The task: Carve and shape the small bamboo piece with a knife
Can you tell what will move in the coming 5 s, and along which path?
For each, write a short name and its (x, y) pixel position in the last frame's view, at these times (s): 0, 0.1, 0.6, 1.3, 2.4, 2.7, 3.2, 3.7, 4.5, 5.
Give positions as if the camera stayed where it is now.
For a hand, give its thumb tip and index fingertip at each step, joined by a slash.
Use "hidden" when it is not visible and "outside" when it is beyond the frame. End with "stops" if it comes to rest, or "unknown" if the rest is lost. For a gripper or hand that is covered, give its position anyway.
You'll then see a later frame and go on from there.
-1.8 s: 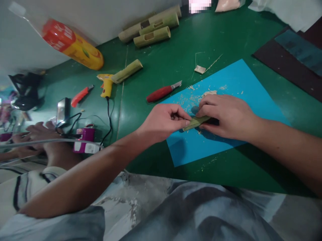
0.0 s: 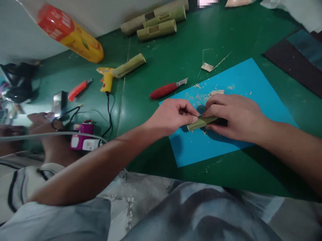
small split green bamboo piece: (205, 122) (205, 122) (205, 121) (205, 120) (205, 118) (203, 118) (207, 116) (207, 115) (206, 121) (206, 121)
left hand: (194, 122)/(193, 120) (194, 122)/(192, 120) (194, 123)/(193, 120) (193, 122)/(193, 121) (191, 118)/(192, 119) (191, 120)/(192, 120) (197, 120)/(198, 119) (192, 120)/(194, 120) (191, 124)/(186, 126) (199, 123)/(191, 125)

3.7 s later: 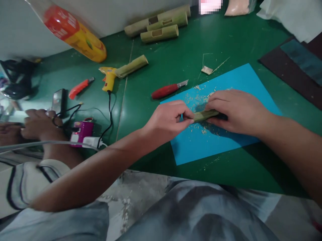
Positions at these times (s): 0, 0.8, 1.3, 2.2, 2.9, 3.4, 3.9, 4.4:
small split green bamboo piece: (206, 115) (205, 121) (205, 121) (204, 122) (208, 122) (207, 122) (204, 125) (204, 125)
small thin metal blade: hidden hidden hidden hidden hidden hidden (180, 124) (180, 131)
left hand: (192, 120)/(194, 120) (191, 123)/(186, 125) (199, 122)/(191, 124) (200, 123)/(192, 126) (206, 123)/(201, 125) (207, 123)/(202, 125) (186, 124)/(182, 118) (186, 133)/(190, 129)
right hand: (209, 119)/(206, 115) (207, 124)/(207, 122) (206, 124)/(207, 123) (206, 125)/(208, 123) (207, 126)/(209, 122) stops

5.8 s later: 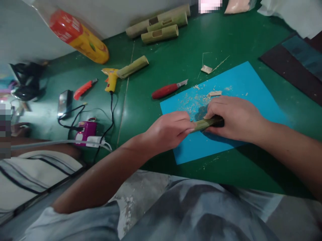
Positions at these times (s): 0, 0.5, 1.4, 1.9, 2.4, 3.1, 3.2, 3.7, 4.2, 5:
small split green bamboo piece: (205, 124) (209, 120) (206, 111) stops
left hand: (190, 130)/(189, 135) (188, 129)/(191, 130) (194, 97)/(198, 96) (195, 102)/(198, 97) (193, 98)/(195, 97) (191, 95)/(194, 93) (191, 96)/(194, 94) (191, 96)/(195, 95) (193, 96)/(196, 95) (200, 104)/(201, 107)
right hand: (207, 126)/(209, 121) (218, 124)/(219, 114) (214, 120)/(219, 118) (215, 118)/(220, 119) (213, 118)/(218, 119) (213, 118)/(216, 118) (213, 118)/(216, 118) (212, 118)/(216, 119) stops

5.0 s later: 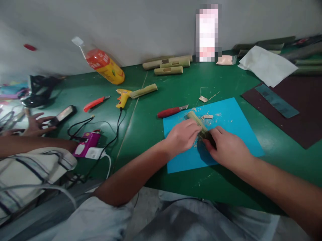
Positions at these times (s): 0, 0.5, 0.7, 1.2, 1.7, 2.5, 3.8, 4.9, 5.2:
left hand: (198, 125)/(199, 127) (202, 129)/(201, 133) (202, 129)/(200, 133) (201, 129)/(200, 132) (201, 128)/(200, 132) (201, 126)/(199, 131) (202, 131)/(200, 135) (194, 123)/(195, 123) (196, 123)/(195, 117)

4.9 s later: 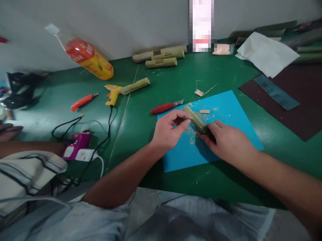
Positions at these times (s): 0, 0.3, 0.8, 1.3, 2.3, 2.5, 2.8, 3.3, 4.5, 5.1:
left hand: (190, 120)/(191, 120) (192, 120)/(191, 114) (190, 120)/(195, 117) (190, 117)/(189, 116) (192, 121)/(193, 117) (192, 121)/(193, 117) (190, 118)/(194, 114) (197, 127)/(200, 124) (196, 127)/(199, 125) (198, 128)/(199, 128)

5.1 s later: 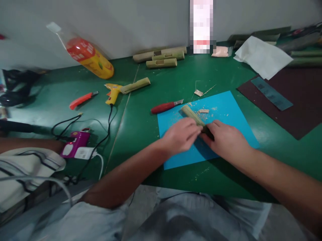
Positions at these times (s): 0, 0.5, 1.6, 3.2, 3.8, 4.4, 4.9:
right hand: (203, 132)/(208, 132) (205, 136)/(209, 134) (209, 135)/(214, 137) stops

